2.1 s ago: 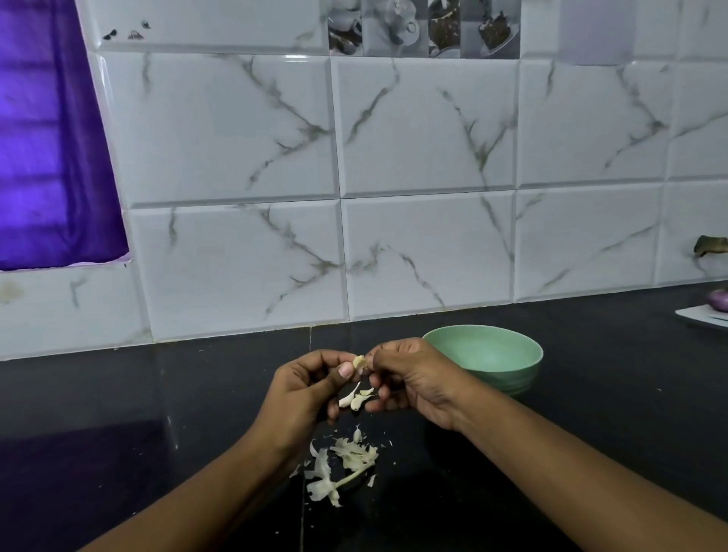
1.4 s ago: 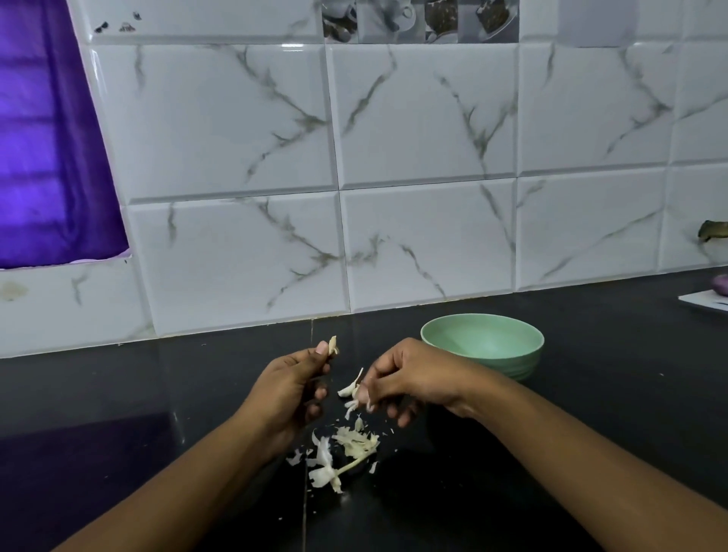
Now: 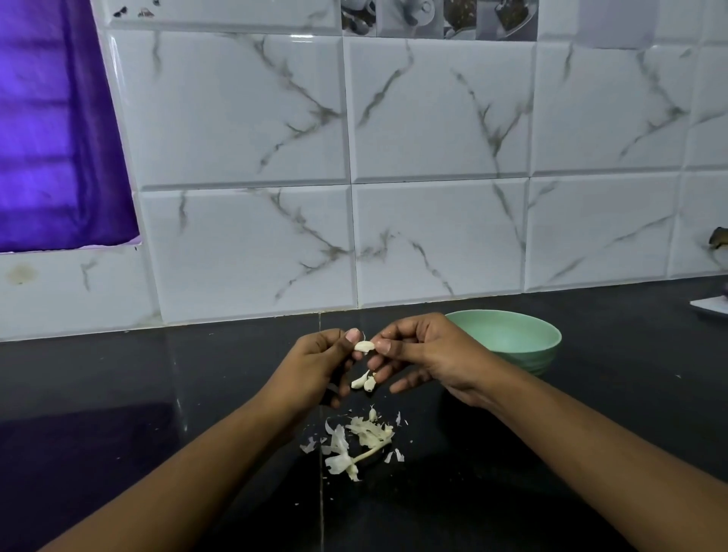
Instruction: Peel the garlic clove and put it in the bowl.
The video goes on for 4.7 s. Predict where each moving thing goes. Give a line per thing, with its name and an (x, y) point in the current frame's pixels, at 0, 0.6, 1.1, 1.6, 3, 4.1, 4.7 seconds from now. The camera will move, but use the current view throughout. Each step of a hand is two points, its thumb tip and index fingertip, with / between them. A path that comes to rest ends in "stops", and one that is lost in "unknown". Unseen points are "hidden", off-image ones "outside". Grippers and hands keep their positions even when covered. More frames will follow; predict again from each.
small pale garlic clove: (364, 346) (371, 346) (379, 352) (376, 339) (373, 343) (382, 341) (358, 325)
left hand: (359, 328)/(358, 359) (368, 344)/(378, 355) (376, 351)/(382, 357) (374, 344)/(380, 346) (370, 351)/(369, 339) (381, 354)/(382, 334) (361, 328)/(365, 324)
right hand: (372, 345)/(369, 350) (373, 347)/(377, 338) (379, 354)/(387, 346) (374, 346)/(382, 345) (376, 341)/(376, 345) (384, 337)/(385, 345) (376, 346)/(381, 354)

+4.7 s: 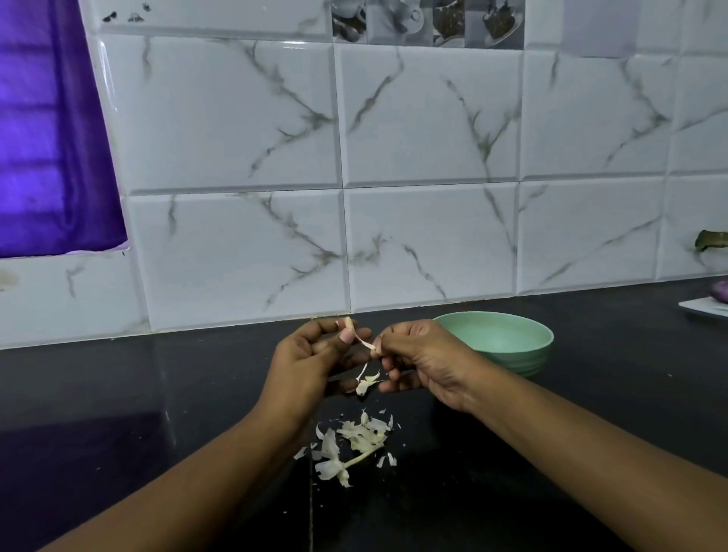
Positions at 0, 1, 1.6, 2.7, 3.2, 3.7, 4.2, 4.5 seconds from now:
small pale garlic clove: (349, 327) (355, 346) (370, 353) (368, 347) (370, 340) (366, 344) stops
left hand: (352, 330)/(356, 326) (356, 351)/(361, 349) (364, 355)/(366, 352) (367, 355)/(365, 357) (368, 349)/(370, 349) (371, 350)/(371, 349) (369, 350)/(377, 347) (360, 347)/(372, 349)
right hand: (368, 348)/(373, 355) (369, 373)/(361, 373) (372, 348)/(373, 351) (373, 343)/(374, 348) (377, 338)/(378, 344) (370, 347)/(367, 336) (374, 345)/(373, 338) (374, 346)/(377, 342)

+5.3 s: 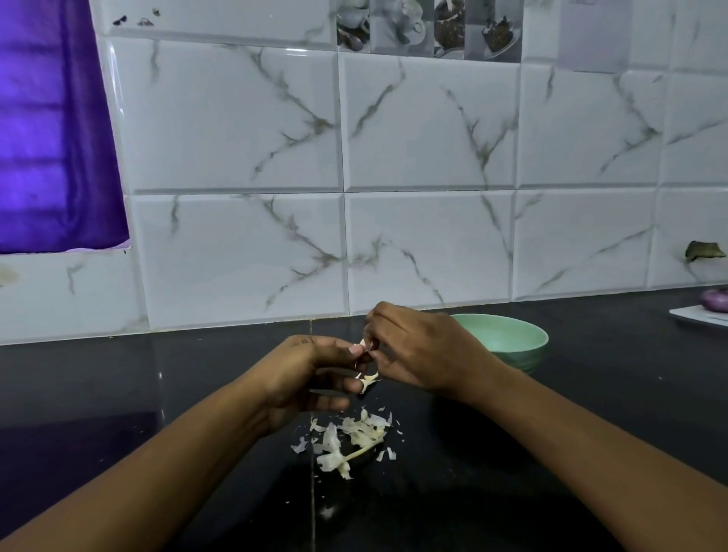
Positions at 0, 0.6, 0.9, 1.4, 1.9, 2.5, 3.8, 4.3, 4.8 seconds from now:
small pale garlic clove: (363, 344) (366, 336) (366, 337) (362, 335) (353, 330) (364, 344) (368, 339) (370, 322) (372, 324)
left hand: (366, 352)/(370, 359) (368, 342)/(374, 352) (366, 342)/(376, 355) (365, 343)/(367, 338) (351, 335)/(360, 326) (360, 344)/(360, 338) (361, 340)/(363, 333) (365, 330)/(368, 336) (364, 327)/(368, 331)
right hand: (373, 344)/(371, 339) (360, 339)/(368, 341) (366, 341)/(372, 343) (363, 342)/(369, 345) (363, 392)/(361, 379) (367, 350)/(371, 346) (367, 346)/(368, 335) (371, 327)/(382, 314) (374, 325)/(384, 321)

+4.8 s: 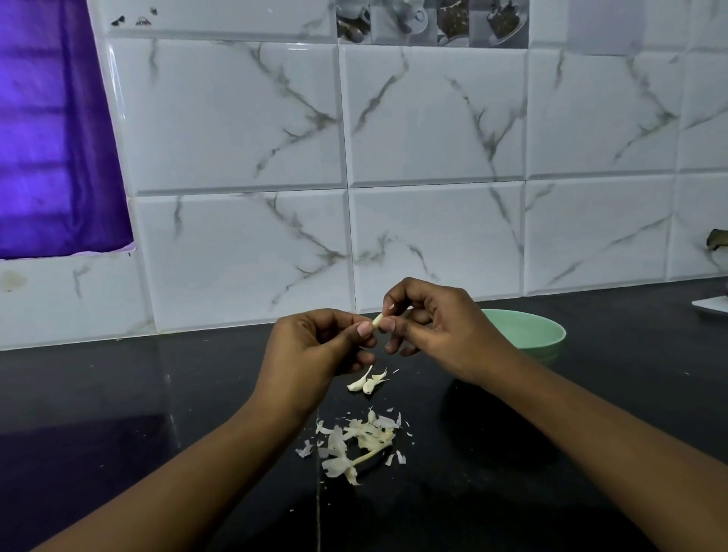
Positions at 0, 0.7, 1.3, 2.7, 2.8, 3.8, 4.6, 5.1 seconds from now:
small pale garlic clove: (378, 321) (361, 320) (369, 330) (365, 324) (364, 325) (378, 333) stops
left hand: (369, 325)/(373, 329) (358, 322)/(367, 326) (368, 337)/(368, 333) (365, 337)/(371, 330) (364, 336)/(370, 331) (371, 332)/(372, 345) (363, 326)/(363, 341) (357, 328)/(376, 343)
right hand: (379, 323)/(390, 318) (374, 378)/(372, 386) (375, 347)/(381, 336) (380, 353)/(369, 357) (382, 359)/(368, 362) (381, 336)/(379, 330) (378, 336)/(373, 341) (379, 336)/(376, 342)

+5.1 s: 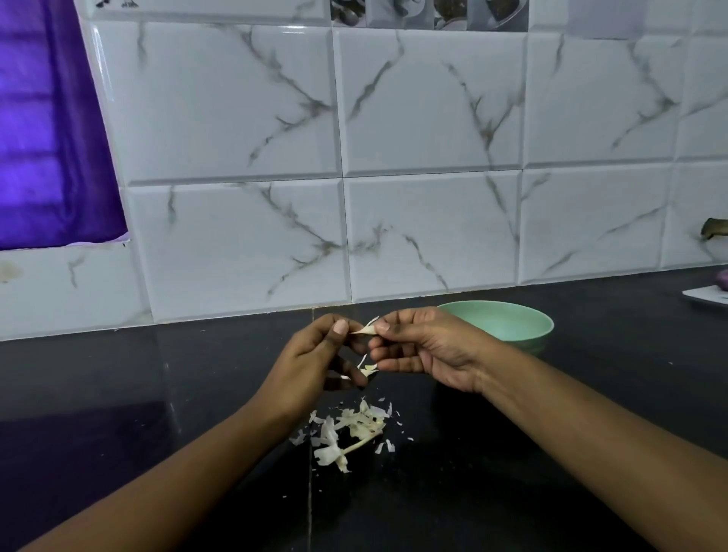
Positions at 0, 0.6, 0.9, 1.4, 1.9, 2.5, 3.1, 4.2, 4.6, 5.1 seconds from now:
small pale garlic clove: (367, 330) (364, 330) (366, 337) (360, 335) (363, 335) (378, 336) (372, 344) (360, 350) stops
left hand: (348, 322)/(367, 336) (359, 331)/(359, 339) (361, 335)/(364, 353) (352, 333)/(355, 338) (352, 336)/(351, 347) (359, 361)/(362, 356) (338, 381)/(364, 382) (360, 353)/(355, 353) stops
right hand: (371, 329)/(367, 335) (364, 329)/(365, 327) (369, 337)/(367, 331) (361, 335)/(361, 338) (361, 323)/(363, 347) (374, 318)/(378, 349) (371, 333)/(371, 354) (357, 359)/(359, 358) (357, 356)/(357, 355) (354, 352)/(353, 353)

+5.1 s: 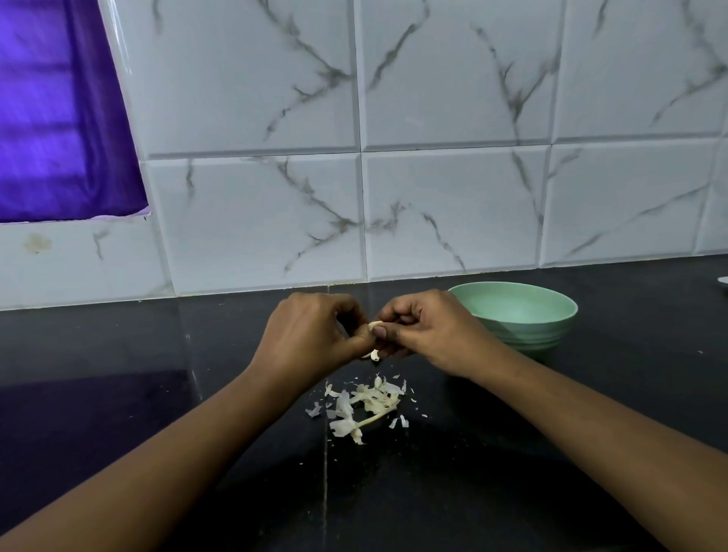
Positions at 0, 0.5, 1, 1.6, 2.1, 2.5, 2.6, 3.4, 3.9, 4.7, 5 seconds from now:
small pale garlic clove: (375, 326) (375, 323) (383, 319) (378, 320) (376, 324) (378, 319) (375, 322) (377, 319) (380, 320) (413, 279) (471, 262)
left hand: (376, 327)/(367, 329) (359, 317)/(362, 327) (349, 353)/(357, 353) (375, 325)/(381, 315) (373, 333)/(366, 325) (361, 301)/(368, 309) (384, 327)/(381, 325) (361, 298)/(373, 336) (377, 311)/(372, 339) (376, 286)/(377, 305) (473, 300)/(459, 311)
right hand: (370, 329)/(370, 330) (375, 331)/(364, 317) (383, 327)/(373, 317) (376, 332)/(372, 318) (384, 306)/(387, 304) (380, 319)/(380, 315) (377, 321)/(377, 317) (382, 315)/(382, 314) (372, 330)/(372, 318) (420, 278)/(413, 268) (478, 267)/(474, 255)

